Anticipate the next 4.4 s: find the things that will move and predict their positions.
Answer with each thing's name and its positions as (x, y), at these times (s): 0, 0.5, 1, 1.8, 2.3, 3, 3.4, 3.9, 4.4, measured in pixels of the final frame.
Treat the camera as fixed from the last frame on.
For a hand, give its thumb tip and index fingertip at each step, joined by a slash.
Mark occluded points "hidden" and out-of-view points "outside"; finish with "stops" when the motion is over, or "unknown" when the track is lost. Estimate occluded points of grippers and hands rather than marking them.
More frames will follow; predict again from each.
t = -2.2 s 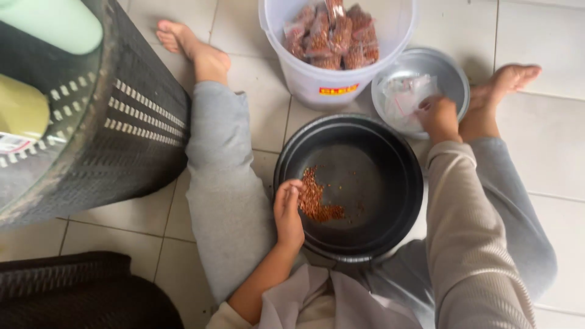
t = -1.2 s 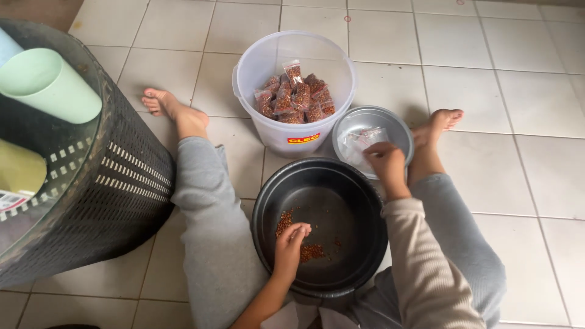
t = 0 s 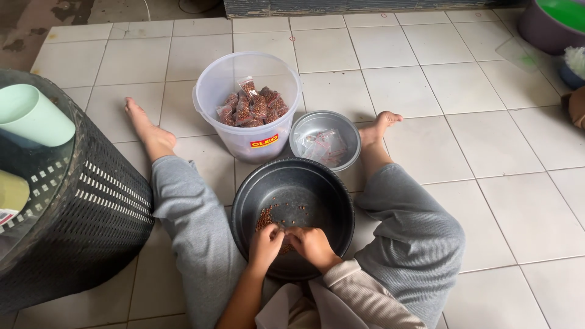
small clear plastic zip bag: (286, 235) (287, 233) (288, 227) (272, 230) (281, 230) (289, 233) (287, 233) (283, 229) (282, 230)
left hand: (282, 232)/(281, 235) (289, 241)/(288, 219) (289, 237)/(290, 214) (282, 220)/(275, 218) (295, 224)/(287, 224) (296, 228)/(290, 230) (295, 227)/(289, 228) (297, 224)/(286, 218) (294, 225)/(288, 224)
right hand: (291, 235)/(289, 234) (293, 236)/(283, 237) (287, 237)/(287, 231) (282, 223)/(276, 210) (315, 237)/(319, 242) (282, 233)/(277, 232) (284, 233)/(279, 231) (311, 224)/(310, 222) (305, 231)/(303, 236)

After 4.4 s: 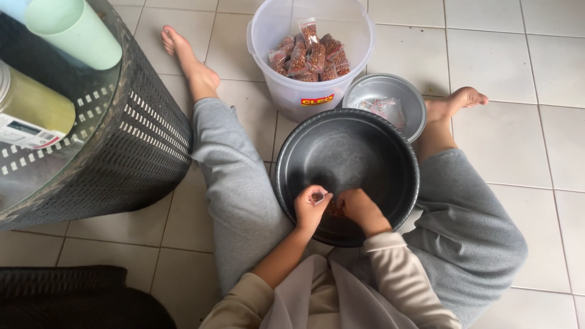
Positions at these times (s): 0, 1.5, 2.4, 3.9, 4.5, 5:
right hand: (341, 203)/(338, 208) (335, 204)/(332, 209) (322, 194)/(316, 189) (336, 208)/(334, 207) (322, 201)/(317, 197) (347, 205)/(353, 206)

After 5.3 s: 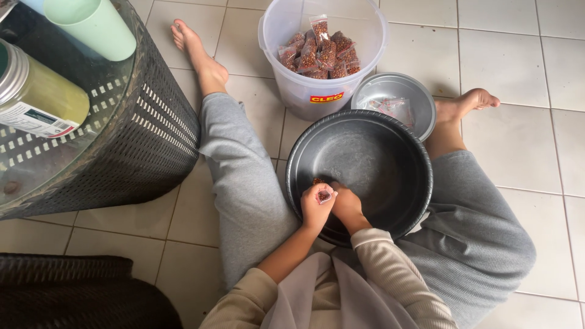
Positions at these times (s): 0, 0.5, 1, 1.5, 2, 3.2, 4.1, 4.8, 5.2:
left hand: (336, 193)/(332, 192) (337, 193)/(332, 192) (342, 195)/(337, 193) (336, 196)/(335, 192) (337, 188)/(330, 186) (336, 188)/(332, 186) (335, 185)/(328, 181) (348, 196)/(343, 190) (346, 194)/(340, 191)
right hand: (330, 195)/(329, 191) (330, 210)/(335, 206) (358, 208)/(355, 206) (332, 196)/(325, 191) (338, 197)/(345, 195) (328, 188)/(325, 190) (341, 218)/(348, 216) (378, 197)/(381, 199) (336, 194)/(326, 193)

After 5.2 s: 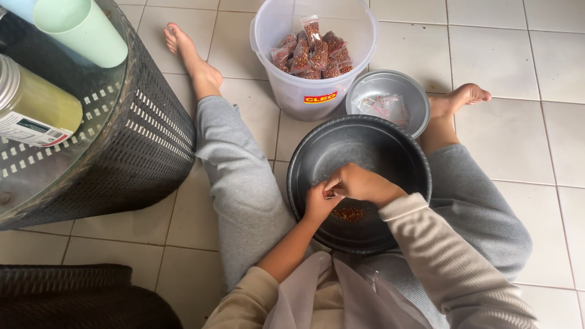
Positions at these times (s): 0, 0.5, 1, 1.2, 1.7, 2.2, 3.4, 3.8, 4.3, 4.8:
small clear plastic zip bag: (330, 193) (318, 187) (318, 189) (319, 189) (331, 193) (333, 197) (326, 194) (338, 200) (326, 190) (325, 192)
left hand: (341, 193)/(336, 191) (333, 184)/(327, 180) (333, 185)/(326, 181) (335, 185)/(327, 181) (346, 194)/(339, 188) (344, 199)/(339, 194) (341, 193)/(334, 186) (351, 205)/(347, 196) (343, 193)/(337, 185) (341, 192)/(335, 185)
right hand: (331, 194)/(322, 193) (358, 204)/(364, 205) (324, 206)/(324, 201) (334, 227)/(347, 227) (384, 206)/(391, 209) (336, 198)/(325, 197) (378, 221)/(385, 228) (366, 195)/(362, 199) (341, 183)/(329, 175) (359, 229)/(364, 231)

